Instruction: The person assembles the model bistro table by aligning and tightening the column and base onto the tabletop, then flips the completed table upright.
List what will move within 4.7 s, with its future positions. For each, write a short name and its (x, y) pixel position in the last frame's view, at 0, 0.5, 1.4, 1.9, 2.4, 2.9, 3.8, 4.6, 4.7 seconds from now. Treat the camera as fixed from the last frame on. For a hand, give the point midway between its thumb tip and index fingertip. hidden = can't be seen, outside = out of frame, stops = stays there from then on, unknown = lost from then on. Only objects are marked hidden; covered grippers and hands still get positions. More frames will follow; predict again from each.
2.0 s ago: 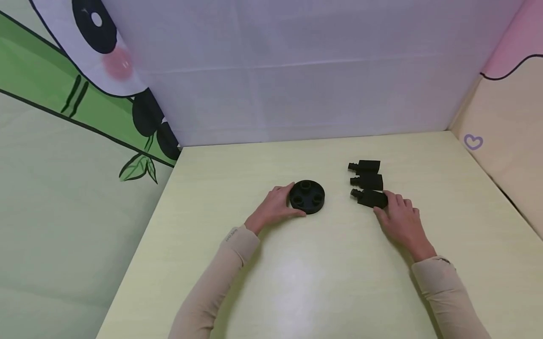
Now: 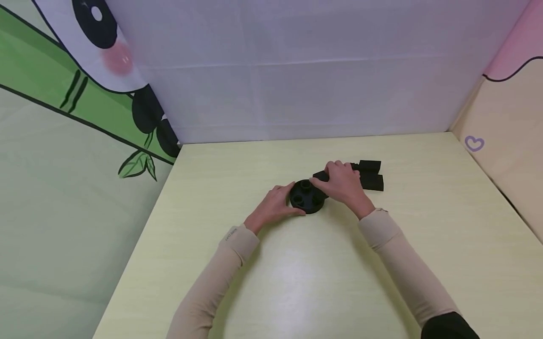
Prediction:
right hand: (311, 177) (307, 174) (316, 182) (316, 184) (319, 188) (318, 191) (313, 192) (305, 188) (305, 187)

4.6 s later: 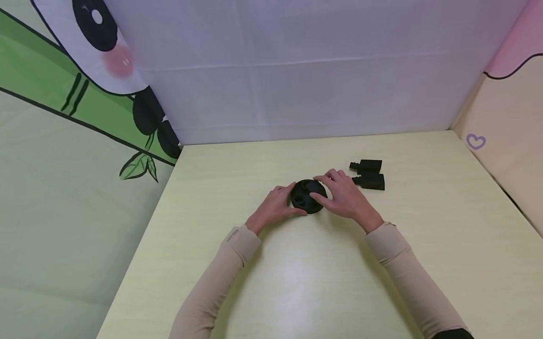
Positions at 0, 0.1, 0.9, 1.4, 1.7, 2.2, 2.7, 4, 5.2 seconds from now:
right hand: (305, 188) (305, 187) (309, 184) (305, 181) (308, 181) (316, 183) (315, 184) (319, 189) (326, 185)

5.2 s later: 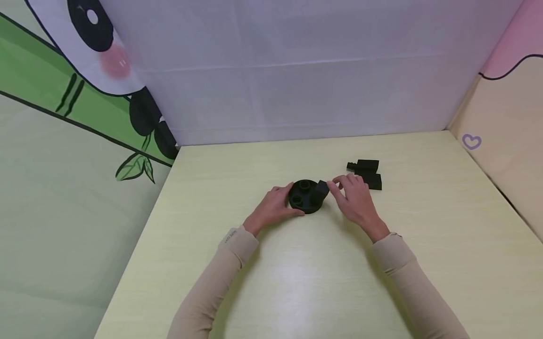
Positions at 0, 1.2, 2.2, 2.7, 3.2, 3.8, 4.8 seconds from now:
black rectangular leg with threaded tip: (371, 181) (364, 181) (316, 171) (311, 171) (307, 173) (307, 174) (303, 177)
right hand: (323, 185) (365, 183) (311, 168) (303, 170) (296, 171) (301, 174) (297, 176)

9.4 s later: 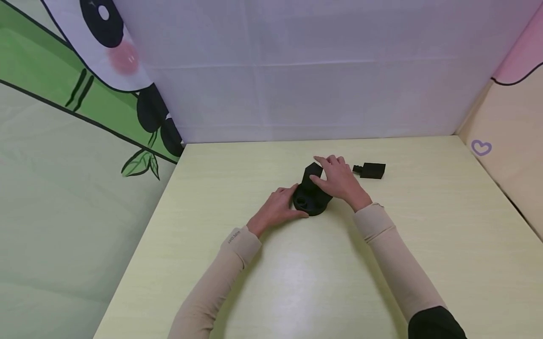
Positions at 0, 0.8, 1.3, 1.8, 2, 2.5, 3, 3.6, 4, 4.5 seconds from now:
right hand: (306, 168) (309, 175) (309, 178) (306, 177) (305, 178) (302, 179) (300, 181) (297, 174) stops

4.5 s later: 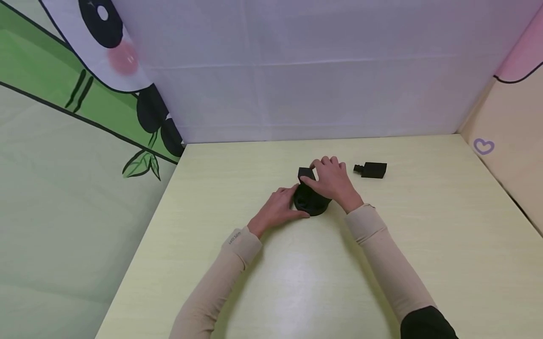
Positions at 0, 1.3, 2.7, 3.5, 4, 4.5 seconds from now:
black rectangular leg with threaded tip: (372, 169) (372, 169) (372, 169) (372, 171) (347, 159) (312, 186)
right hand: (300, 174) (300, 169) (320, 163) (372, 174) (348, 160) (304, 183)

